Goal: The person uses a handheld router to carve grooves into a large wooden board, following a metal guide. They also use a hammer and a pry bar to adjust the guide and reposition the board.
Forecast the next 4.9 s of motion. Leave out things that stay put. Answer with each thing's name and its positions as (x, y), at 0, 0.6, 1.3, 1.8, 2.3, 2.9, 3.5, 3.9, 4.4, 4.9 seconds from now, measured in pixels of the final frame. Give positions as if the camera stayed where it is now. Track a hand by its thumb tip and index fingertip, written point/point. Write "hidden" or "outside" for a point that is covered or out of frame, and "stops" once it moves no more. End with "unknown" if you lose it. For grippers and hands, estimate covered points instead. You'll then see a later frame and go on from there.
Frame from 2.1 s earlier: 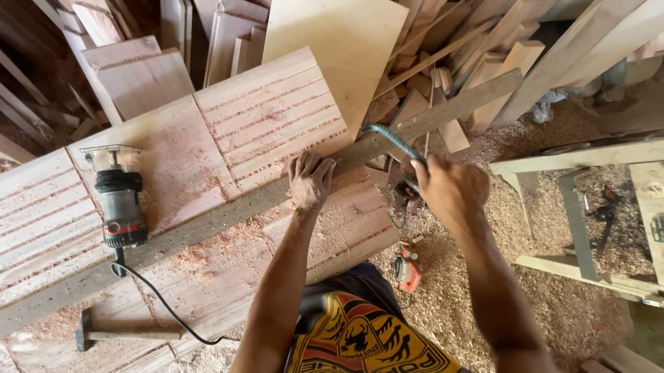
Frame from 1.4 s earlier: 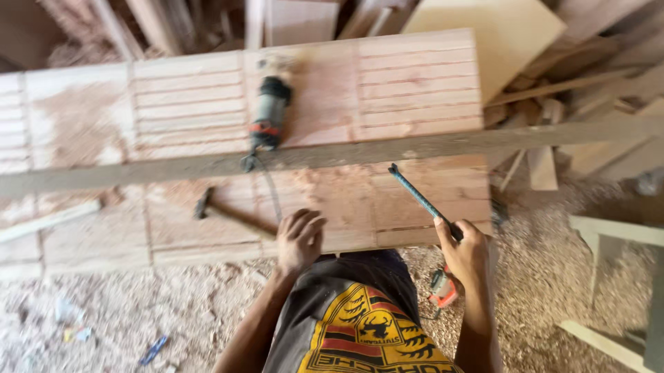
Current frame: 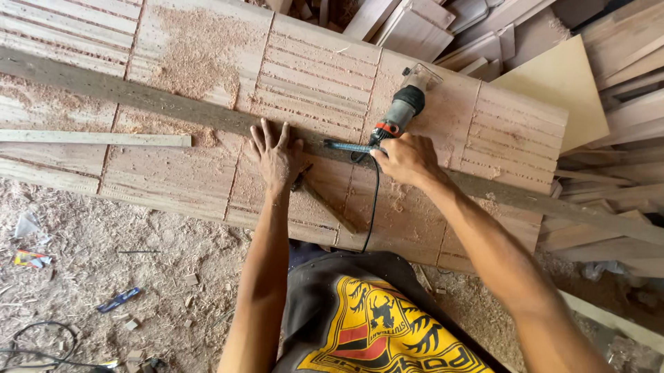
blue metal pry bar: (365, 149) (373, 146) (376, 158) (355, 154) (340, 147) (342, 139) (98, 86) outside outside outside
left hand: (299, 138)/(285, 120) (293, 141)/(280, 121) (295, 145)/(282, 124) (295, 145)/(283, 125) (291, 151)/(284, 125) (282, 158)/(282, 128) (124, 139)/(130, 129) outside outside outside
right hand: (376, 153)/(388, 158) (384, 148)/(388, 144) (391, 164)/(394, 159) (364, 159)/(372, 165) (366, 150)/(372, 154) (346, 144)/(349, 142) (102, 97)/(118, 101) outside outside outside/(5, 71)

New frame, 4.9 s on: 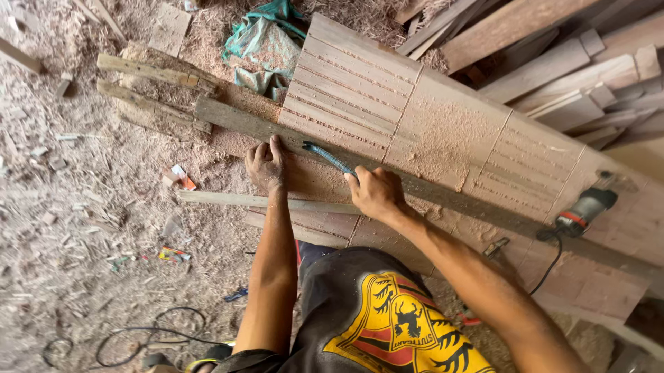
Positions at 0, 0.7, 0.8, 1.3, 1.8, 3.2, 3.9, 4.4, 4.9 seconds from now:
blue metal pry bar: (341, 166) (350, 170) (351, 171) (340, 176) (383, 230) stops
long dark straight guide strip: (529, 228) (529, 228) (529, 228) (529, 228) (541, 231) (543, 235) (534, 238) (554, 245) (545, 242)
left hand: (275, 139)/(270, 145) (274, 138)/(268, 145) (274, 139)/(267, 145) (271, 138)/(263, 145) (270, 137)/(270, 141) (468, 216)/(468, 198) (448, 216)/(455, 198) unknown
right hand: (347, 176)/(358, 188) (368, 183)/(368, 180) (369, 183)/(368, 180) (358, 194)/(364, 191) (413, 246)/(415, 240) (581, 255)/(584, 241) (567, 264)/(584, 252) (574, 265)/(590, 253) (570, 262)/(584, 250)

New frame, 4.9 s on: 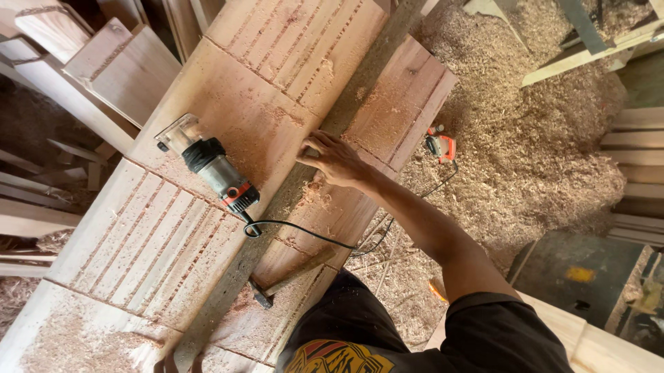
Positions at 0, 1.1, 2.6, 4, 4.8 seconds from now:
long dark straight guide strip: (247, 255) (235, 277) outside (184, 330) (210, 303)
left hand: (172, 346)/(139, 343) outside outside outside outside
right hand: (315, 173)/(296, 160) (234, 272)/(248, 263) outside outside outside

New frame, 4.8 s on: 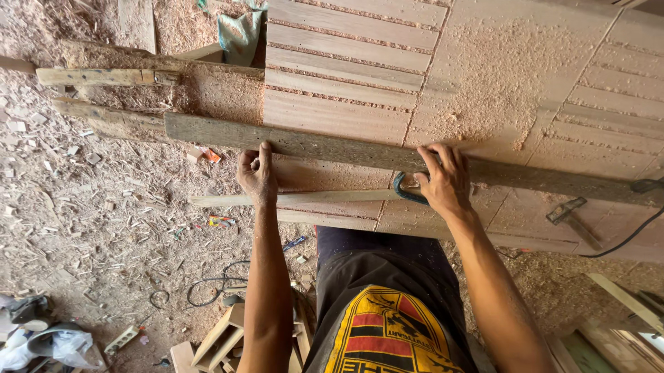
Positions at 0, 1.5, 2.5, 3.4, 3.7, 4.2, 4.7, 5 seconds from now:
long dark straight guide strip: (612, 191) (595, 189) stops
wooden-handled hammer: (580, 228) (486, 249) (323, 209) (315, 195) (338, 183) stops
left hand: (263, 144)/(266, 156) (262, 140)/(247, 149) (269, 144)/(254, 142) (267, 142)/(252, 147) (267, 146)/(255, 147) (268, 145)/(258, 162) (268, 145)/(257, 152) (268, 146)/(259, 151)
right hand: (416, 176)/(421, 150) (477, 257)/(470, 252) (316, 214)/(331, 200) (304, 201)/(321, 188) (328, 195)/(346, 180) (334, 201)/(352, 178) stops

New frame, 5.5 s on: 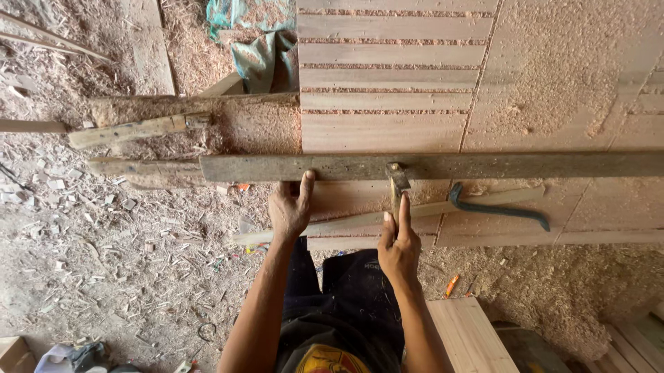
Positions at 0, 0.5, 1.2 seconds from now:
wooden-handled hammer: (397, 199) (415, 257) (583, 327)
left hand: (311, 176)/(300, 184) (305, 176)/(295, 172) (557, 249)/(568, 247)
right hand: (388, 218)/(407, 194) (406, 272)/(403, 269) (579, 336)/(574, 333)

